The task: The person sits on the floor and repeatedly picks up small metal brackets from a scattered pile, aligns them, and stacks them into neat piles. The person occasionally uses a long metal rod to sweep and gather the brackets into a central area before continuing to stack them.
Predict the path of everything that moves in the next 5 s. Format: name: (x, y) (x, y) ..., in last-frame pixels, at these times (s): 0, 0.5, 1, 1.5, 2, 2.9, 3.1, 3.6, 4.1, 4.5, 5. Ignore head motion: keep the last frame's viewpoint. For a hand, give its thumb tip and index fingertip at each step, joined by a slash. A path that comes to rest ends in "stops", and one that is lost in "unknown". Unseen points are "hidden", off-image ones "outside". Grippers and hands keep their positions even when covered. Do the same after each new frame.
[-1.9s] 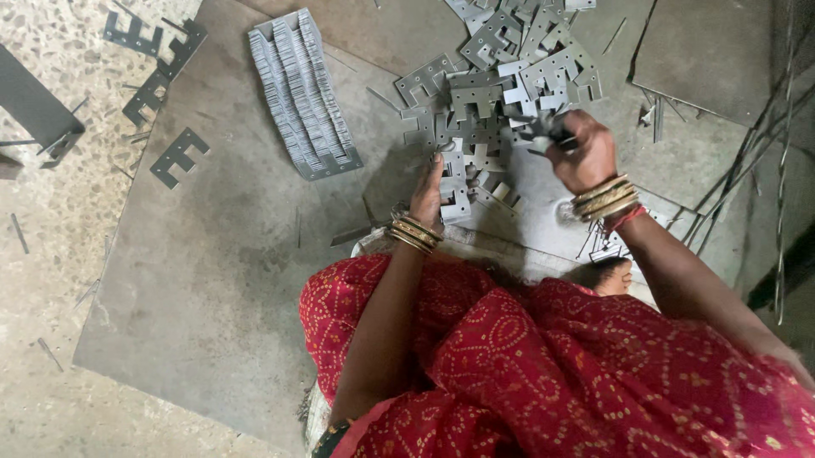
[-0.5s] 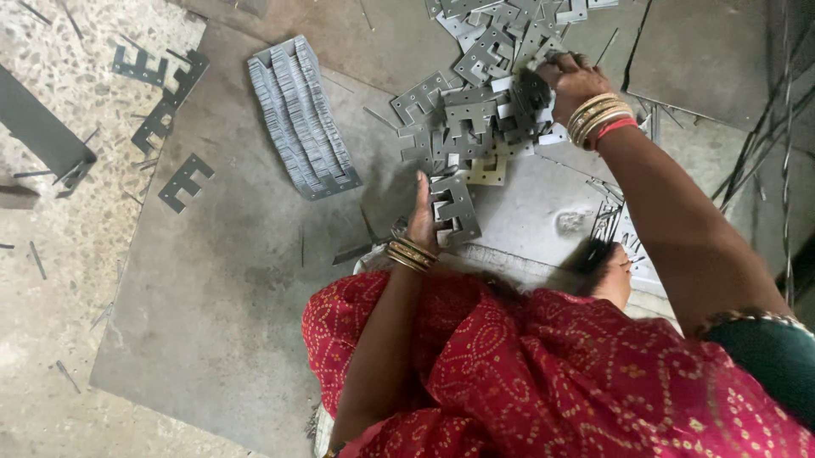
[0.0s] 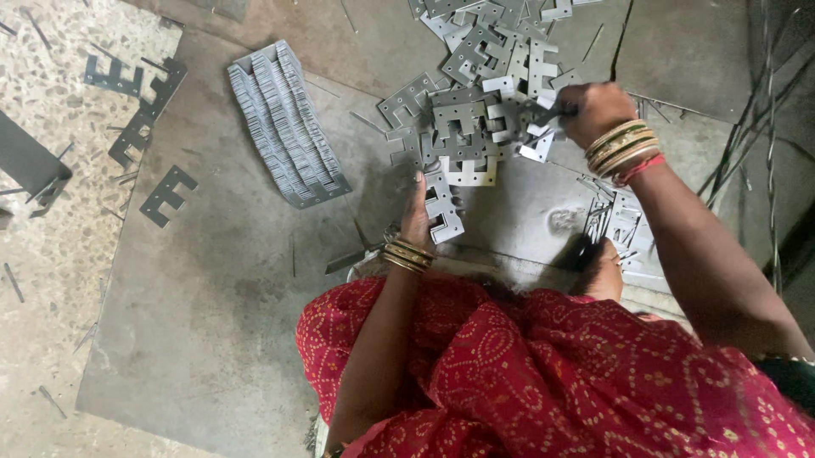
stack of E-shaped metal brackets: (441, 204) (435, 202) (436, 204) (440, 206) (432, 198) (429, 196) (424, 196) (420, 197) (419, 197) (423, 197) (414, 198)
left hand: (415, 173)/(446, 179) (419, 177)/(437, 176) (417, 175)/(441, 178) (429, 183)/(449, 185) (427, 179)/(432, 175) (391, 168)/(430, 165) (393, 167)/(423, 168) (378, 170)/(419, 166) (379, 170)/(414, 166) (387, 169)/(425, 163) (375, 168)/(406, 164)
right hand: (557, 125)/(554, 115) (511, 117)/(520, 94) (505, 144)/(506, 120) (482, 146)/(464, 110) (474, 159)/(490, 142) (493, 196)/(468, 194) (511, 195)/(500, 192) (478, 179)/(480, 148) (498, 157)/(488, 147) (485, 171)/(465, 158) (479, 185)/(459, 170)

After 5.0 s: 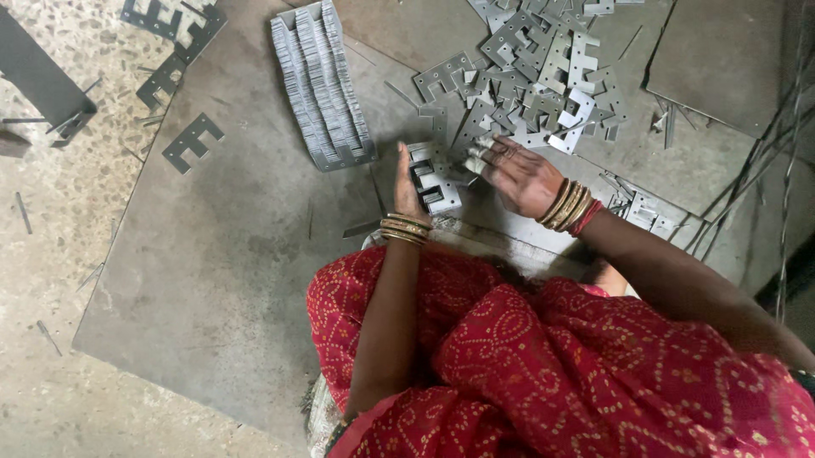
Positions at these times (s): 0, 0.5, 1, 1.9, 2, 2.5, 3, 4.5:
stack of E-shaped metal brackets: (434, 179) (433, 176) (435, 177) (439, 177) (447, 179) (453, 182) (462, 180) (460, 183)
left hand: (398, 144)/(429, 144) (403, 148)/(437, 150) (406, 148)/(431, 151) (400, 142)/(438, 148) (403, 142)/(442, 145) (424, 143)/(457, 152) (437, 148)/(461, 154) (434, 144)/(458, 147)
right hand: (502, 173)/(484, 155) (498, 166)/(481, 144) (496, 178)/(492, 148) (502, 148)/(479, 135) (513, 151)/(498, 129) (581, 135)/(589, 94) (518, 180)/(517, 154) (634, 138)/(638, 128)

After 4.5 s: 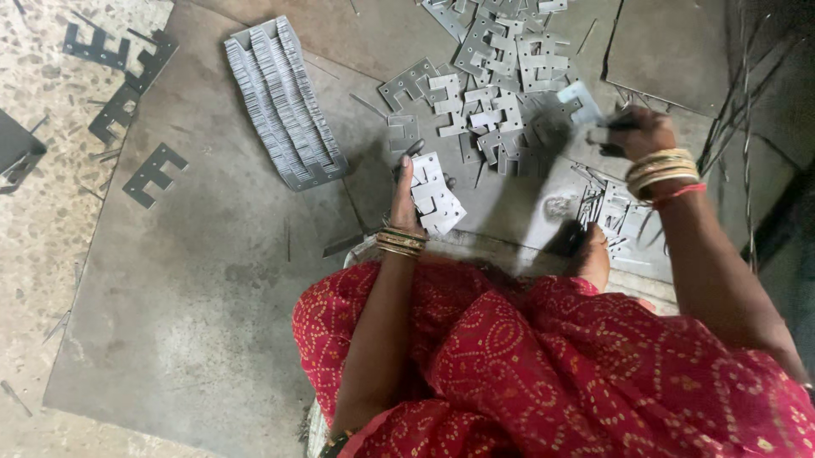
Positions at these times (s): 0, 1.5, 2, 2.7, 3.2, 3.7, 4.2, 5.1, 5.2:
left hand: (405, 158)/(429, 159) (385, 165)/(424, 166) (405, 163)/(434, 165) (420, 166)/(435, 165) (418, 165)/(429, 162) (407, 165)/(435, 163) (410, 163)/(430, 162) (392, 163)/(427, 159) (394, 164)/(425, 157)
right hand: (600, 136)/(604, 126) (506, 168)/(494, 139) (505, 150)/(493, 130) (530, 176)/(520, 139) (525, 196)/(527, 158) (493, 188)/(500, 166) (514, 189)/(511, 171) (506, 167)/(528, 152) (497, 165)/(526, 151)

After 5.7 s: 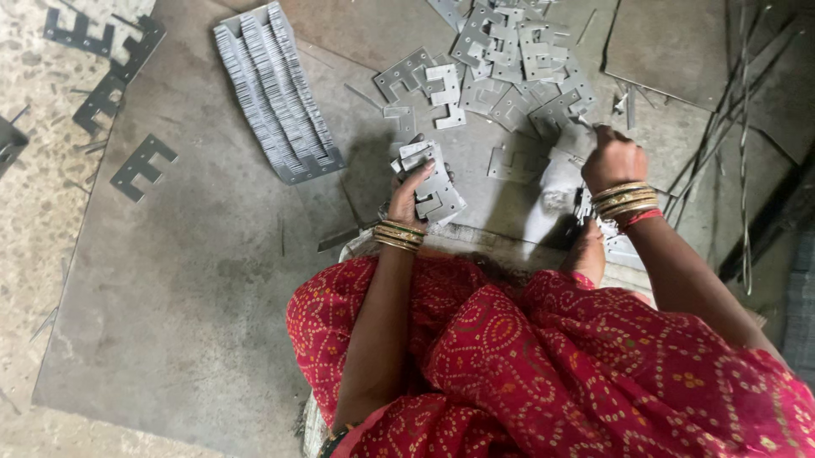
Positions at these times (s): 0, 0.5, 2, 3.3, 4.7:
stack of E-shaped metal brackets: (430, 183) (442, 192) (440, 183) (428, 198) (460, 197)
left hand: (428, 167)/(428, 156) (423, 164)/(438, 163) (431, 173)/(442, 165) (406, 177)/(416, 176) (458, 181)/(447, 173)
right hand: (590, 151)/(587, 133) (527, 173)/(525, 149) (551, 163)/(545, 129) (507, 119)/(508, 79) (483, 210)/(479, 173)

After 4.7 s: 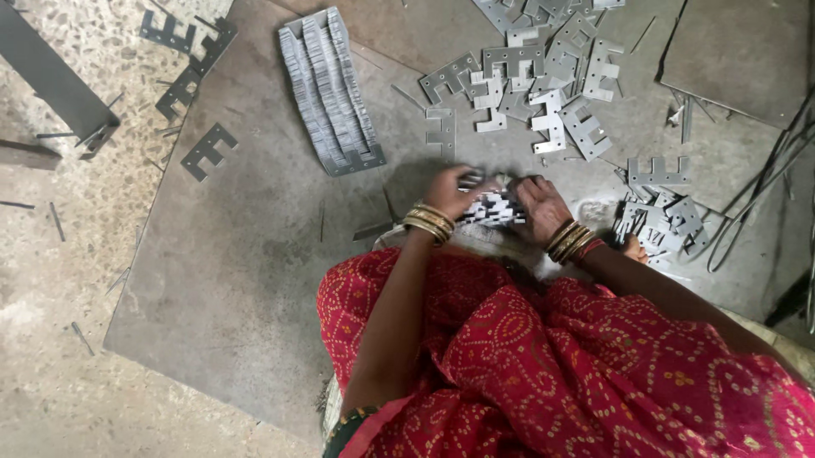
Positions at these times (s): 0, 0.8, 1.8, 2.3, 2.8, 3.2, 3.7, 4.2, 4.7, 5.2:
stack of E-shaped metal brackets: (489, 204) (487, 193) (497, 195) (372, 198) (357, 180) (355, 178) (351, 169) stops
small bunch of E-shaped metal brackets: hidden hidden hidden hidden hidden hidden hidden (439, 126) (437, 129) (399, 65)
left hand: (490, 188)/(479, 178) (439, 154)/(461, 134) (469, 221)/(470, 160) (368, 211)/(342, 163) (373, 202)/(310, 163) (373, 198)/(309, 159) (376, 192)/(334, 157) (457, 145)/(423, 132) (455, 144)/(415, 128) (408, 76)/(396, 71)
right hand: (513, 218)/(512, 181) (493, 217)/(520, 150) (510, 216)/(519, 166) (402, 213)/(398, 165) (388, 194)/(395, 137) (390, 198)/(398, 149) (530, 180)/(540, 158) (571, 151)/(583, 126) (608, 75)/(607, 62) (610, 61)/(620, 54)

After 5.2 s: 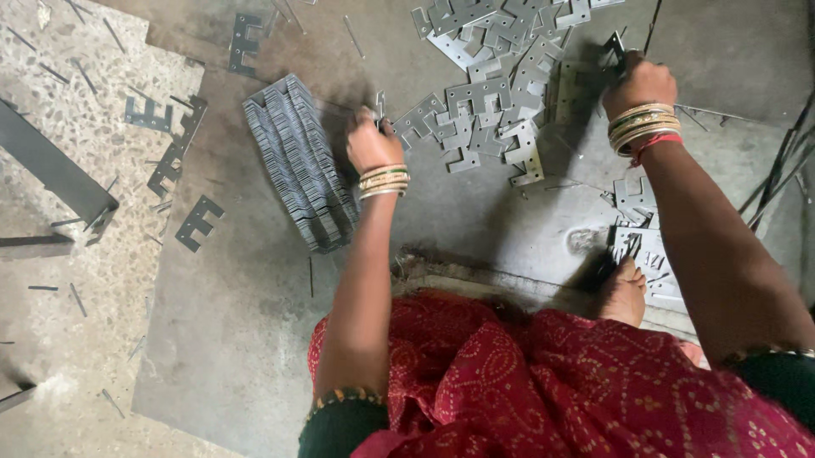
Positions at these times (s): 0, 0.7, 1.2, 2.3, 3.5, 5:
small bunch of E-shaped metal brackets: (379, 116) (450, 175) (438, 201) (451, 220) stops
left hand: (390, 126)/(376, 123) (464, 176)/(452, 177) (453, 199)/(445, 184) (431, 199)/(435, 185) (443, 198)/(452, 183) (416, 187)/(464, 186)
right hand: (610, 80)/(622, 71) (591, 139)/(581, 118) (517, 154)/(505, 128) (516, 176)/(516, 163) (586, 178)/(615, 143) (529, 167)/(547, 140)

